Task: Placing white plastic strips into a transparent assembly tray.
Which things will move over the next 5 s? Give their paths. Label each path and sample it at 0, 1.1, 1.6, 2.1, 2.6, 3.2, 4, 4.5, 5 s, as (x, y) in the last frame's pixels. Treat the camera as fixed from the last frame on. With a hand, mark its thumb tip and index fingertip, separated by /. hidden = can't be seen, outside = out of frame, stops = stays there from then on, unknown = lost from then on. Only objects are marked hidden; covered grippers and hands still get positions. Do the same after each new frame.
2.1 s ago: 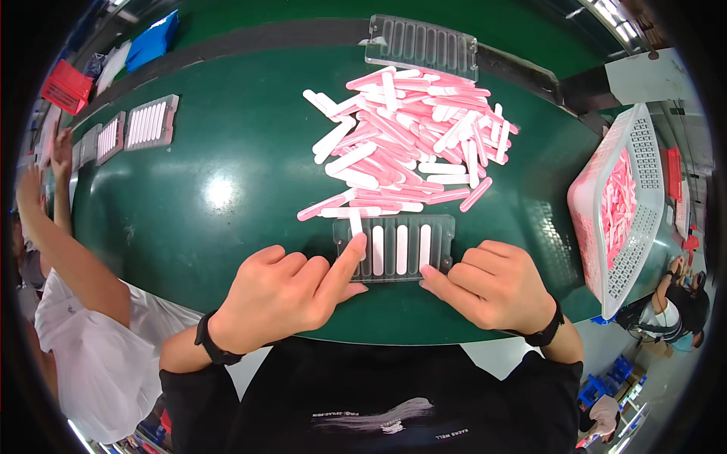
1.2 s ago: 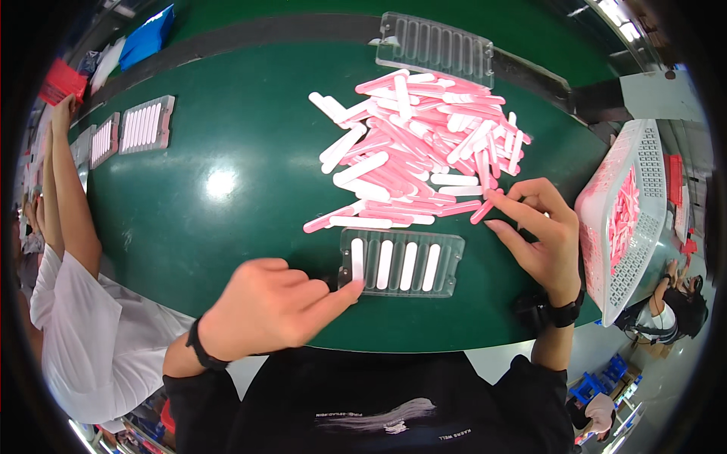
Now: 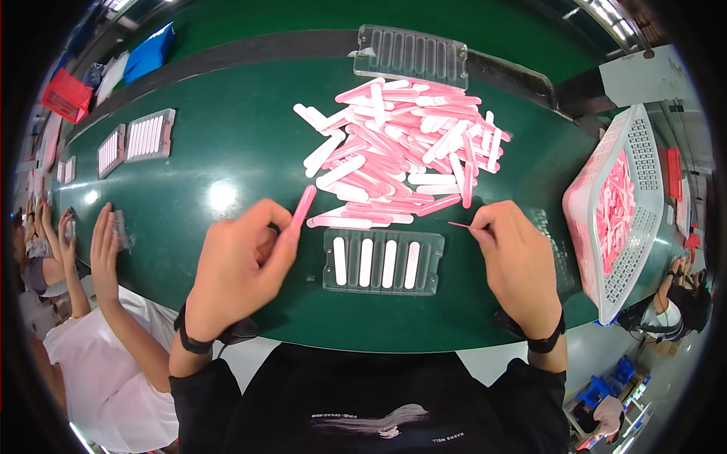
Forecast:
white and pink plastic strip: (302, 210) (353, 262) (351, 263) (349, 275) stops
white and pink plastic strip: (463, 226) (423, 265) (425, 260) (417, 275) stops
white and pink plastic strip: hidden hidden hidden hidden (344, 187) (341, 184) (334, 178) (366, 244) (373, 257)
white and pink plastic strip: hidden hidden hidden hidden (437, 192) (438, 196) (474, 162) (404, 255) (394, 260)
left hand: (292, 232)/(282, 241) (338, 297)/(347, 259) (335, 299)/(331, 225) (318, 227)/(318, 207) (317, 199)/(313, 201) (316, 195)/(312, 200) (313, 190)/(310, 196) (358, 256)/(333, 266) (358, 313)/(373, 278)
right hand: (473, 235)/(482, 230) (442, 298)/(437, 288) (436, 286)/(436, 240) (428, 297)/(433, 247) (457, 215)/(462, 205) (461, 208)/(467, 198) (484, 182)/(482, 177) (418, 284)/(413, 270) (420, 313)/(396, 278)

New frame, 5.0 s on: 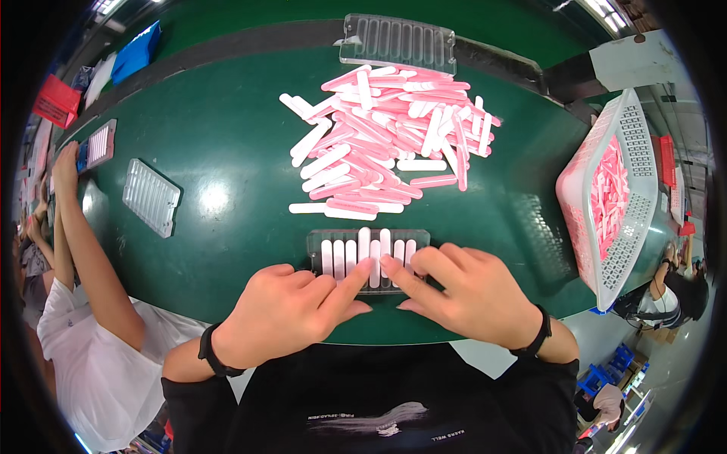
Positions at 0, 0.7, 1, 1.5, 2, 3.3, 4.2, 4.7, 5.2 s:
transparent slotted tray: (369, 260) (360, 213) (346, 191) (261, 151) (152, 122) (160, 119) (131, 128) stops
transparent slotted tray: (151, 197) (151, 197) (151, 197) (151, 197) (178, 209) (208, 234) (356, 262) stops
white and pink plastic strip: (327, 258) (307, 216) (297, 196) (222, 159) (136, 138) (148, 125) hidden hidden hidden
white and pink plastic strip: (338, 259) (322, 215) (311, 196) (234, 155) (141, 133) (155, 121) hidden hidden hidden
white and pink plastic strip: (410, 253) (415, 215) (401, 193) (307, 144) hidden (187, 105) hidden hidden hidden
white and pink plastic strip: (363, 246) (354, 214) (343, 195) (259, 152) (149, 125) (164, 116) hidden hidden hidden
white and pink plastic strip: (385, 249) (386, 214) (373, 194) (284, 148) (162, 115) (178, 109) hidden hidden hidden
white and pink plastic strip: hidden hidden hidden hidden hidden hidden hidden (352, 172) (342, 160)
left hand: (350, 304)/(364, 267) (312, 248)/(303, 175) (307, 236)/(293, 158) (242, 207)/(207, 136) (213, 256)/(154, 196) (250, 284)/(192, 218) (333, 173)/(308, 164) (343, 182)/(337, 187) (342, 176)/(347, 177)
right hand: (413, 303)/(388, 267) (415, 236)/(412, 182) (402, 218)/(397, 148) (321, 177)/(286, 87) (189, 118)/(157, 83) (195, 125)/(165, 72) (394, 198)/(410, 180) (373, 190)/(377, 134) (408, 163)/(397, 155)

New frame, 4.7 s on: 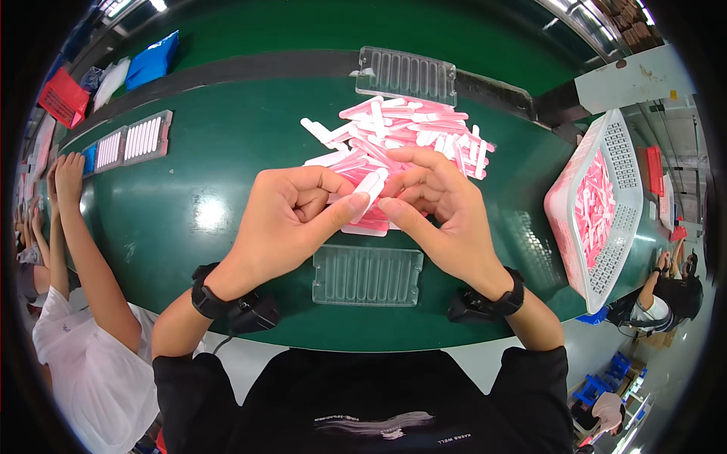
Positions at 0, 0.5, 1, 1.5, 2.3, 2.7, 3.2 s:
white and pink plastic strip: (366, 193) (356, 182) (363, 187) (359, 215) (372, 254) (362, 264) (362, 266)
white and pink plastic strip: hidden (397, 195) (391, 204) (397, 214) (398, 269) stops
white and pink plastic strip: hidden (391, 186) (389, 193) (406, 208) (406, 208) (406, 208) hidden
left hand: (359, 202)/(352, 206) (357, 197)/(359, 198) (361, 201)/(366, 208) (354, 224)/(337, 234) (357, 280)/(361, 262) (347, 299)/(359, 273) (313, 220)/(302, 213)
right hand: (386, 209)/(389, 159) (416, 185)/(405, 179) (412, 192)/(405, 177) (406, 227)/(405, 217) (407, 316)/(396, 282) (420, 298)/(406, 285) (425, 223)/(433, 212)

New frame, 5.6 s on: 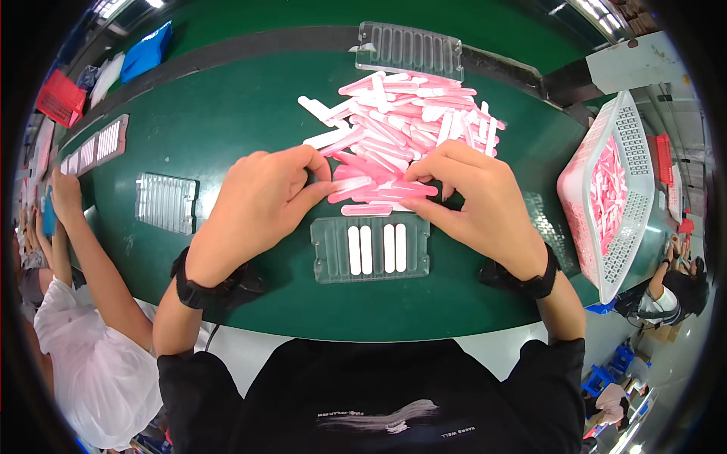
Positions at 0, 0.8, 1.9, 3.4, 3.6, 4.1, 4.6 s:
white and pink plastic strip: (351, 184) (343, 158) (345, 163) (340, 248) stops
white and pink plastic strip: (413, 188) (434, 169) (418, 228) (409, 253) stops
white and pink plastic strip: hidden hidden hidden (363, 161) (343, 157) (345, 165) (330, 227)
white and pink plastic strip: hidden hidden hidden (441, 146) (415, 184) (407, 188) (382, 238)
left hand: (325, 182)/(312, 179) (321, 173)/(313, 176) (323, 175)/(314, 178) (332, 185)/(319, 183) (334, 174)/(321, 185) (334, 183)/(321, 191) (324, 244)/(301, 260)
right hand: (418, 196)/(421, 183) (443, 185)/(452, 182) (443, 249)/(428, 243) (445, 159)/(450, 153) (422, 195)/(416, 191) (410, 203)/(407, 198) (394, 235)/(388, 222)

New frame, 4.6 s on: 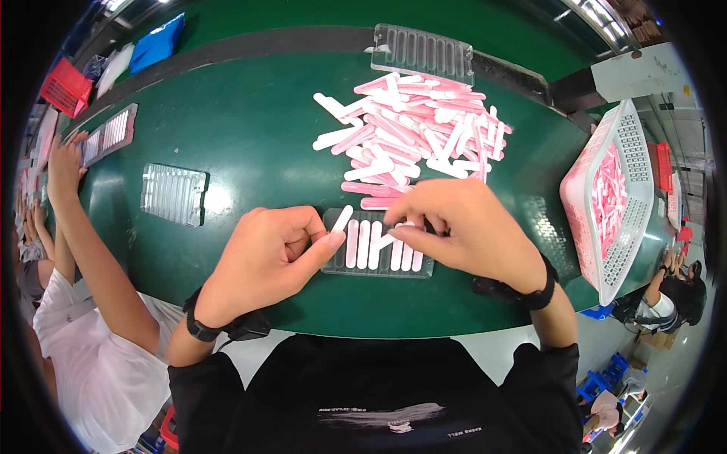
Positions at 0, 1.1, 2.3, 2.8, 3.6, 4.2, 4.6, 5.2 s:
transparent slotted tray: (377, 244) (375, 213) (178, 115) (147, 123) (157, 117) stops
transparent slotted tray: (174, 194) (174, 194) (232, 237) (341, 248) (382, 230) stops
white and pink plastic strip: (375, 245) (365, 218) hidden hidden hidden hidden hidden hidden
white and pink plastic strip: (407, 254) (396, 203) hidden hidden hidden hidden hidden hidden
white and pink plastic strip: (363, 244) (354, 223) hidden hidden hidden hidden hidden hidden
white and pink plastic strip: (396, 253) (386, 209) hidden hidden hidden hidden hidden hidden
white and pink plastic strip: (352, 244) (343, 228) hidden hidden hidden hidden hidden hidden
white and pink plastic strip: (417, 258) (407, 198) hidden hidden hidden hidden hidden hidden
white and pink plastic strip: (392, 236) (376, 214) hidden hidden hidden hidden hidden hidden
white and pink plastic strip: hidden hidden hidden hidden hidden (353, 159) (338, 156) (329, 165)
white and pink plastic strip: hidden hidden hidden hidden (431, 130) (400, 145) (450, 142) (449, 154)
left hand: (334, 241)/(311, 256) (293, 249)/(269, 205) (269, 288)/(264, 249) (365, 286)/(380, 251) (186, 111)/(163, 93) (334, 171)/(324, 172) (330, 168)/(327, 173) (324, 165)/(325, 176)
right hand: (403, 234)/(398, 220) (420, 273)/(409, 224) (211, 131)/(218, 71) (280, 84)/(299, 54) (435, 144)/(442, 130) (428, 156)/(435, 152) (456, 168)/(454, 168) (454, 178)/(449, 174)

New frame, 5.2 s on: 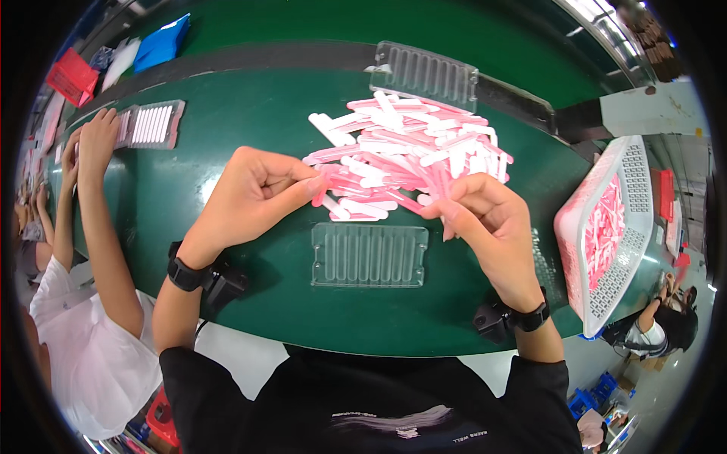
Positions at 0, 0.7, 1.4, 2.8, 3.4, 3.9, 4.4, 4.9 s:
white and pink plastic strip: (319, 187) (358, 228) (355, 246) (349, 248) (349, 248) (348, 241) (352, 248) (353, 256)
white and pink plastic strip: (438, 185) (387, 261) stops
white and pink plastic strip: hidden hidden hidden (348, 169) (312, 191) (364, 238) (363, 257) (363, 257)
white and pink plastic strip: hidden hidden (416, 180) (401, 184) (433, 225) (409, 236) (407, 260) (407, 260)
left hand: (315, 186)/(315, 196) (340, 297)/(360, 248) (343, 289)/(359, 253) (327, 184)/(326, 184) (306, 197)/(285, 203) (362, 282)/(358, 255) (340, 290)/(352, 258) (299, 180)/(288, 171)
right hand: (443, 208)/(439, 203) (406, 294)/(400, 276) (418, 196)/(425, 181) (423, 187)/(429, 179) (427, 234)/(445, 224) (418, 289)/(422, 254) (418, 246)/(427, 236) (418, 194)/(427, 187)

